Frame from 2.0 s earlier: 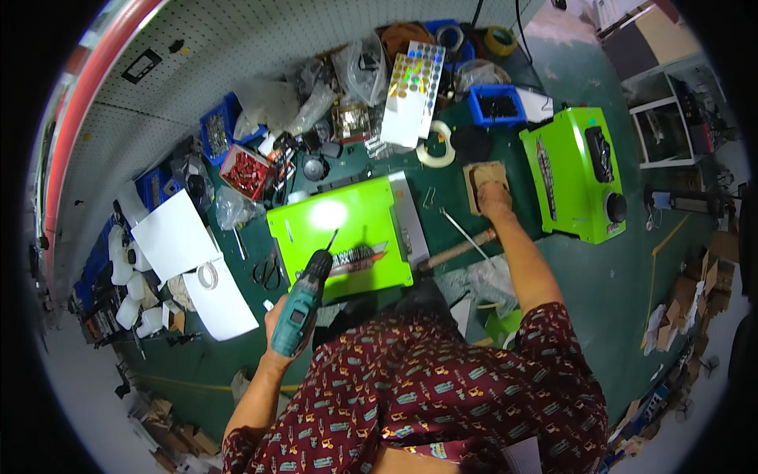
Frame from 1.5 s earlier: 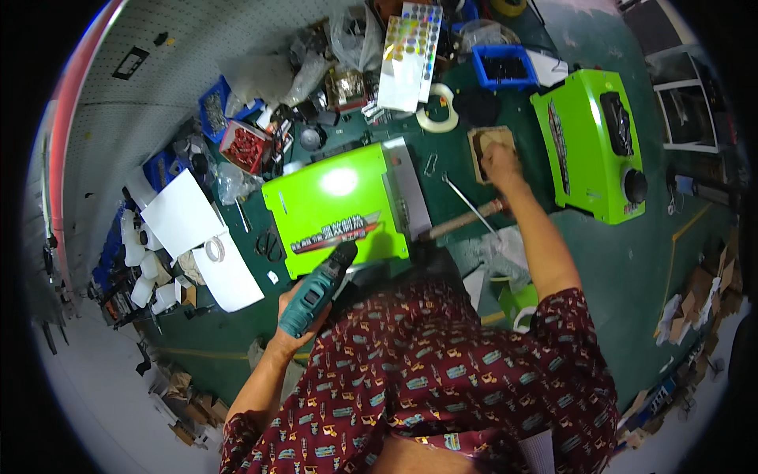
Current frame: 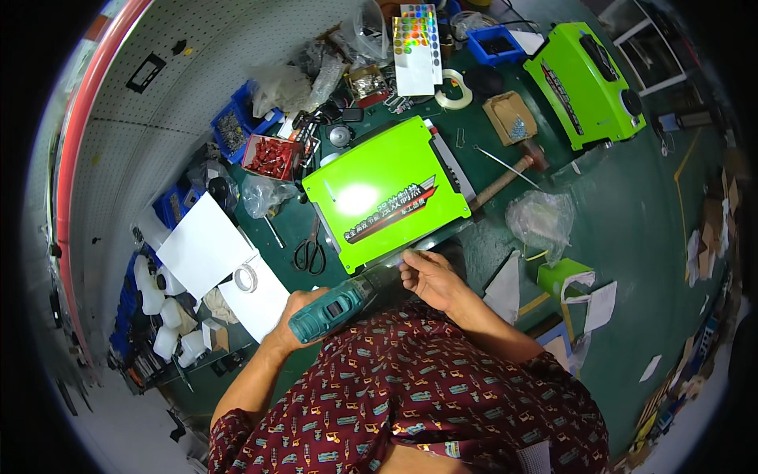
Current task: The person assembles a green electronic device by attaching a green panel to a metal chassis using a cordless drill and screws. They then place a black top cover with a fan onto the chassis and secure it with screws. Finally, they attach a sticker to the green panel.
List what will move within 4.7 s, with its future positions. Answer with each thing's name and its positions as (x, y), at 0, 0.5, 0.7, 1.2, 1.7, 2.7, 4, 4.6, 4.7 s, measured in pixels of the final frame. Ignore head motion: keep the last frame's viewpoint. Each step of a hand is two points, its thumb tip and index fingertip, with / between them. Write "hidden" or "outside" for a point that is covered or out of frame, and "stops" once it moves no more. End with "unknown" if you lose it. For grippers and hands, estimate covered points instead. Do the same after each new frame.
teal cordless drill: (336, 307) (344, 287) (344, 282) (344, 281) (387, 263) (363, 262) (392, 216) stops
left hand: (342, 321)/(339, 306) (342, 300)/(339, 282) (343, 298)/(341, 278) (346, 293)/(340, 274) (380, 283)/(370, 263) (376, 291)/(371, 281) (413, 238)/(402, 229) (414, 231)/(403, 217) (412, 231)/(403, 218)
right hand: (409, 253)/(405, 258) (399, 248)/(392, 245) (398, 250)/(391, 245) (408, 248)/(406, 237) (385, 278)/(382, 245) (493, 133)/(494, 134) (506, 128)/(505, 127) (441, 149)/(434, 155) (441, 150)/(435, 156)

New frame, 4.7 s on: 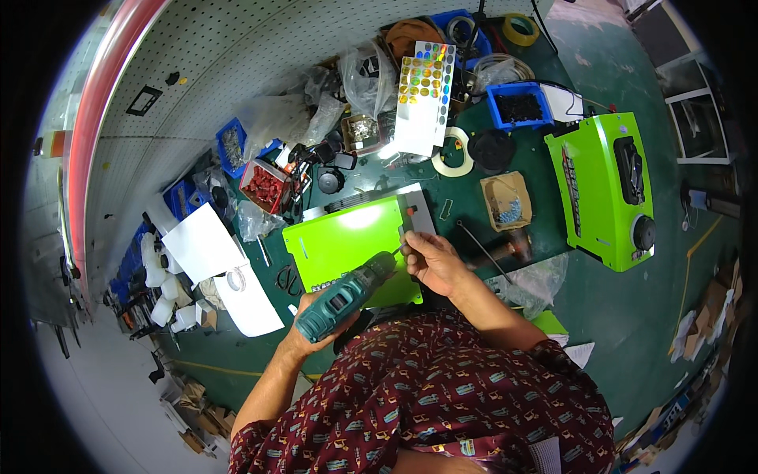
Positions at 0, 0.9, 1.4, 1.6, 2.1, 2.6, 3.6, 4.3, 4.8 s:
teal cordless drill: (342, 300) (332, 277) (340, 262) (341, 259) (355, 232) (377, 209) (371, 213) (278, 269) (290, 288)
left hand: (356, 317)/(352, 304) (347, 298)/(343, 287) (350, 285)/(346, 274) (351, 282)/(347, 272) (346, 257)/(340, 244) (352, 237)/(356, 210) (361, 244)/(366, 217) (306, 276)/(301, 258) (299, 299)/(283, 284)
right hand: (411, 236)/(404, 239) (398, 214)/(405, 211) (398, 215)/(407, 212) (398, 215)/(407, 212) (397, 216)/(402, 212) (391, 212)/(395, 209) (391, 212)/(394, 210) (423, 208)/(421, 206) (450, 231)/(444, 233)

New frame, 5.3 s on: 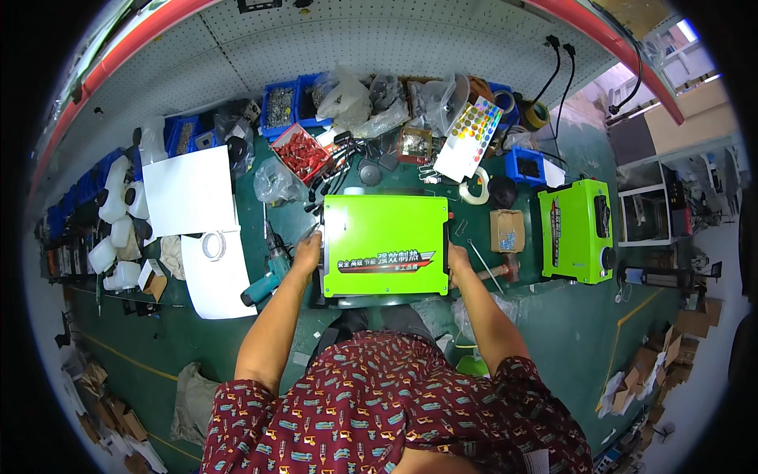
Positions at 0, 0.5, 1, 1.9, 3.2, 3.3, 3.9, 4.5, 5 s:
green heater unit with black end panel: (385, 245) (388, 245) (390, 262) (377, 265) (355, 263) (358, 254) (371, 314) (402, 306) (416, 271)
left hand: (321, 231)/(324, 239) (315, 239)/(326, 238) (314, 244)/(326, 240) (305, 253)/(317, 253) (279, 244)/(291, 244) (280, 243)/(293, 242) (285, 309)/(297, 309) (347, 278)/(364, 277) (358, 246)/(388, 244)
right hand: (446, 237)/(440, 249) (451, 241)/(442, 243) (460, 242)/(455, 246) (458, 247)/(446, 251) (443, 230)/(423, 237) (450, 230)/(425, 239) (518, 261)/(452, 251) (466, 310)/(449, 265) (477, 281)/(476, 246)

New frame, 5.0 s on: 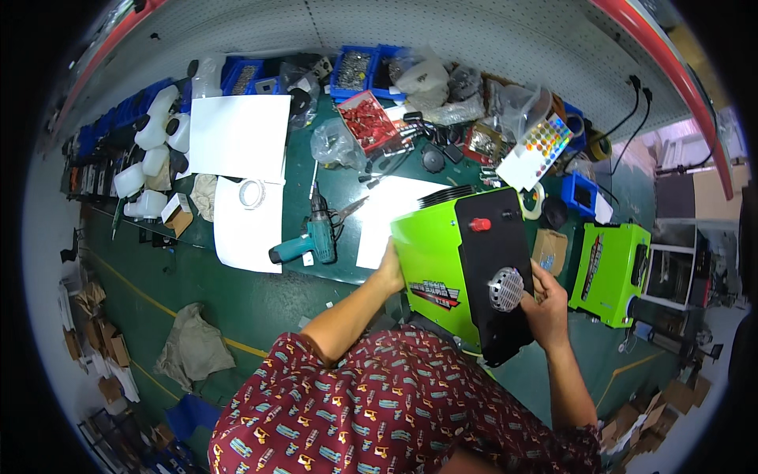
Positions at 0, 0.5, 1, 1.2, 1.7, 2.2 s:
green heater unit with black end panel: (464, 270) (450, 253) (478, 249) (487, 249) stops
thin metal wrench: (519, 277) (519, 277) (519, 277) (519, 277) (509, 265) hidden
left hand: (401, 229)/(431, 234) (387, 221)/(390, 221) (313, 178)/(307, 170) (349, 187)/(339, 162) (429, 244)/(406, 190) (472, 329)/(488, 290)
right hand: (517, 294)/(523, 259) (502, 284)/(517, 251) (497, 283)/(509, 257) (513, 284)/(509, 278) (509, 275)/(510, 274) (489, 324)/(492, 317)

